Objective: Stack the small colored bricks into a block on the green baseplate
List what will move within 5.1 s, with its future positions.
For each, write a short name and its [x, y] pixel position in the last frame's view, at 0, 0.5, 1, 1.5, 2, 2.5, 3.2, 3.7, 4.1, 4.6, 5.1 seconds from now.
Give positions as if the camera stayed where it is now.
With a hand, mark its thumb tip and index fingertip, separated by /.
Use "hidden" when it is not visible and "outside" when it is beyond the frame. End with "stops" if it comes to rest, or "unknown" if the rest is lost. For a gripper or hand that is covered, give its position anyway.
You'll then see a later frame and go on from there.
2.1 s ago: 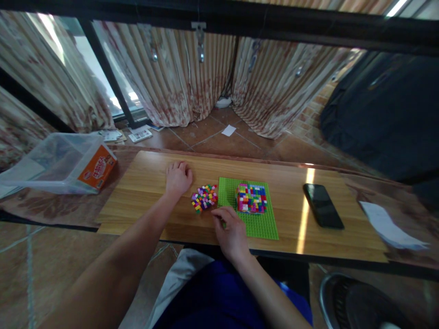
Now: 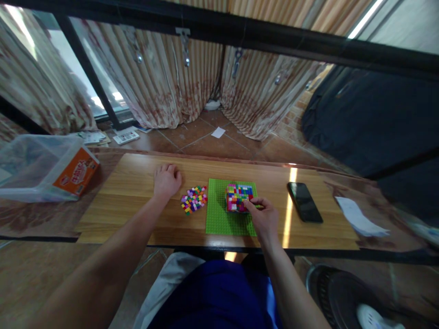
small blue brick: hidden hidden hidden [198, 211] [199, 214] [247, 215] [253, 204] [252, 203] [252, 203] hidden hidden
right hand: [245, 199]/[250, 202] [262, 199]/[258, 203] [211, 215]/[204, 211] [201, 212]/[197, 212] [203, 215]/[198, 216] [249, 217]/[249, 215] [254, 205]/[255, 203] [253, 204]/[256, 200] [252, 206]/[254, 201] [235, 219]/[232, 215] [200, 212]/[193, 209]

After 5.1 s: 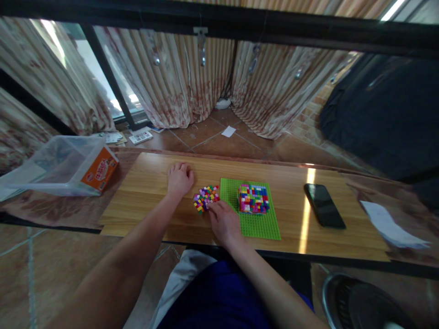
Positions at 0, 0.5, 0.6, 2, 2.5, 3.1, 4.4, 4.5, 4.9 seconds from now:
small white brick: hidden hidden hidden hidden hidden [213, 206] [246, 216] [258, 216] [267, 208]
right hand: [211, 211]/[205, 208] [213, 214]/[207, 214] [212, 214]/[208, 213] [210, 211]/[207, 210] [215, 211]/[211, 212] [216, 212]/[210, 211] [247, 218]/[245, 215] [258, 218]/[257, 214] [270, 210]/[267, 207]

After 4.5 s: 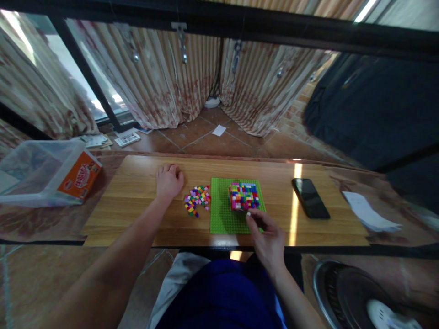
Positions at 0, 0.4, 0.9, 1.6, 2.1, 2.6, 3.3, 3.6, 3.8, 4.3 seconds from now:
small white brick: [248, 214] [257, 205] [255, 203] [255, 203] [255, 203] hidden hidden hidden hidden hidden
small dark red brick: hidden hidden hidden hidden hidden hidden [204, 205] [209, 213] [223, 218] [251, 203]
right hand: [249, 216]/[248, 212] [260, 207]/[257, 205] [256, 206]/[254, 203] [257, 205]/[257, 201] [262, 206]/[261, 203] [223, 221]/[217, 219] [206, 209]/[203, 210] [212, 215]/[207, 217] [226, 221]/[220, 220] [253, 205]/[251, 204]

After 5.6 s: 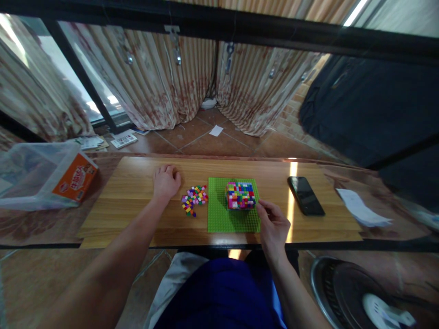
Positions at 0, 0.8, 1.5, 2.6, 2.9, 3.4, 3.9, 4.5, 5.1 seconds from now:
small dark blue brick: [194, 215] [195, 215] [208, 215] [247, 205] [243, 202] [244, 203] [247, 203] hidden hidden
right hand: [259, 205]/[258, 202] [194, 217]/[193, 214] [211, 218]/[203, 216] [250, 207]/[249, 205] [247, 203]/[244, 203] [248, 206]/[246, 203] [252, 207]/[248, 201] [224, 220]/[218, 216] [202, 206]/[199, 204]

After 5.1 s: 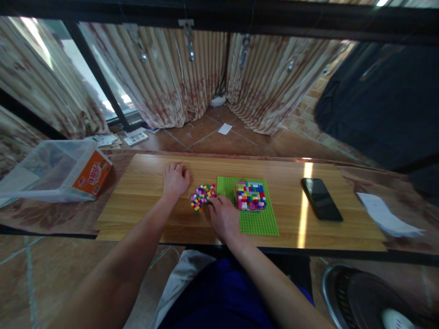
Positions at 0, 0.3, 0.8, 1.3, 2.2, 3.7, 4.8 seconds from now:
small dark green brick: hidden [206, 206] [227, 217] [268, 212] [266, 206] [263, 206] [262, 205]
right hand: [211, 205]/[207, 202] [209, 208]/[206, 207] [229, 221]/[226, 219] [268, 213]/[268, 213] [266, 207]/[266, 207] [264, 205]/[266, 204] [262, 207]/[265, 202]

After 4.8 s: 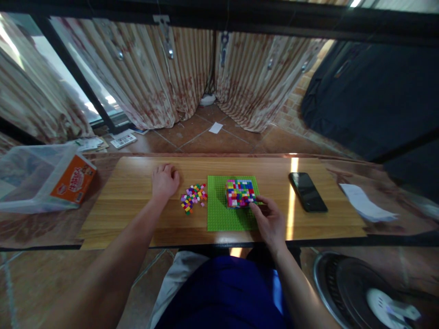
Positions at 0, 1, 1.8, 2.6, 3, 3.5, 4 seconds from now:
small pink brick: [203, 204] [203, 204] [203, 204] [225, 213] [251, 202] stops
right hand: [251, 204]/[255, 198] [250, 199]/[252, 198] [209, 210]/[205, 208] [228, 216]/[221, 214] [254, 204]/[251, 201] stops

